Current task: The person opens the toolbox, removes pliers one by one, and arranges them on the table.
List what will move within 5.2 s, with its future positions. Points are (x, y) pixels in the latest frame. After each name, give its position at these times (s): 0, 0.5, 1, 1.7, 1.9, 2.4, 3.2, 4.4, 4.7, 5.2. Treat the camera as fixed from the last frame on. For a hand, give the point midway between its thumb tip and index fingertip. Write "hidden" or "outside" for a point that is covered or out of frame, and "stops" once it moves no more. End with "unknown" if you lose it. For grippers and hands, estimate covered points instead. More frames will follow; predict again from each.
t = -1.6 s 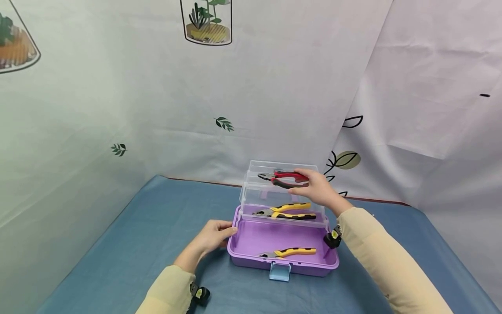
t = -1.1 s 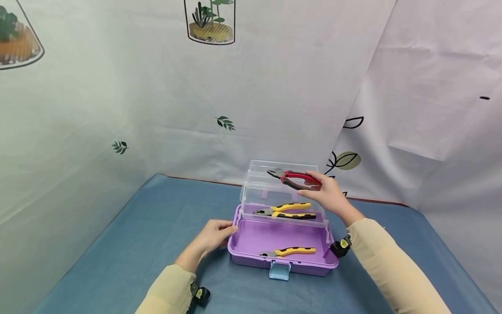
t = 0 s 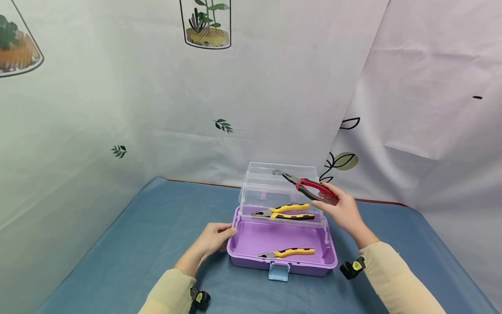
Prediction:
red and black pliers: (307, 187) (314, 192) (318, 196) (328, 199) (331, 200) (336, 206) (350, 214) (362, 230) (361, 233) (360, 235)
right hand: (316, 193) (323, 199) (326, 204) (336, 208) (339, 209) (346, 216) (360, 224) (372, 240) (371, 243) (368, 246)

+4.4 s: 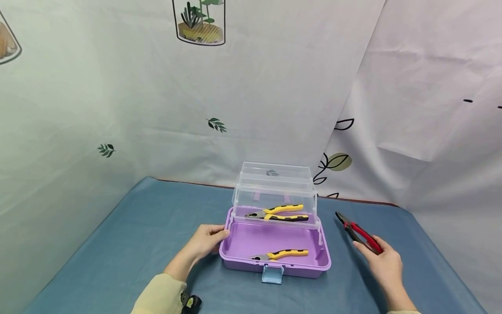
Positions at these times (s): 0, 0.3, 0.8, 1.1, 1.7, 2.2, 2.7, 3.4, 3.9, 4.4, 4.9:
red and black pliers: (355, 231) (355, 234) (355, 236) (355, 238) (351, 243) (350, 242) stops
right hand: (365, 241) (364, 244) (361, 247) (359, 251) (357, 258) (357, 256) (357, 254) (349, 237) (339, 228) (330, 221) (317, 213)

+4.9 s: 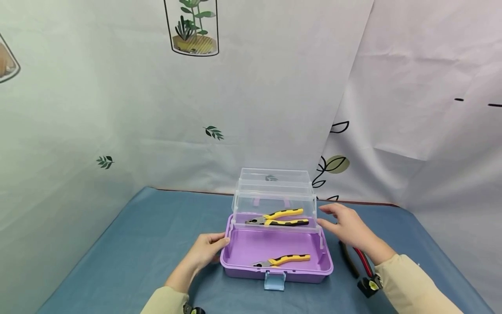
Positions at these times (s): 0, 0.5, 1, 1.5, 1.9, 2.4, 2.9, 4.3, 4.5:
right hand: (317, 217) (305, 215) (297, 218) (292, 220) (291, 220) (291, 219) (293, 222) stops

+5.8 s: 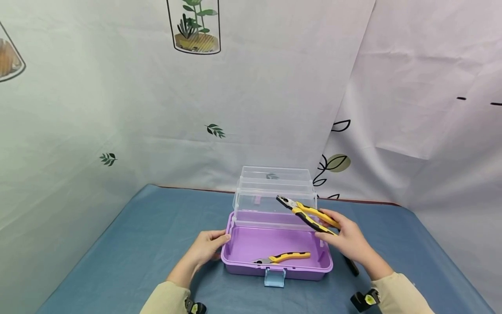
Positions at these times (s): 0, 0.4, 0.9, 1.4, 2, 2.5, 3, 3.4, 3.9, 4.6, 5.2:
large yellow and black pliers: (307, 214) (311, 215) (318, 218) (326, 220) (335, 224) (342, 226) (350, 228) (356, 229) (363, 231) (370, 232) (373, 233)
right hand: (315, 224) (320, 226) (327, 228) (335, 232) (345, 236) (351, 239) (359, 242) (365, 243) (372, 244) (380, 246) (384, 246)

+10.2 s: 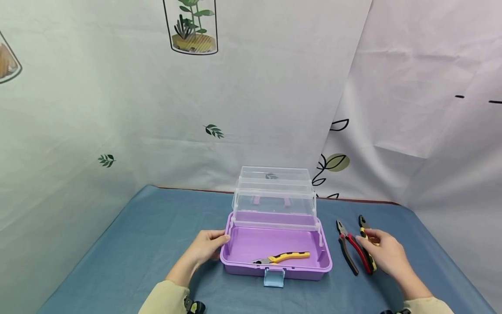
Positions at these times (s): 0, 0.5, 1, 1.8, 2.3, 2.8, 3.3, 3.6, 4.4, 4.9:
right hand: (360, 235) (353, 234) (344, 234) (333, 236) (321, 242) (309, 248) (301, 249) (297, 250) (290, 258) (288, 264)

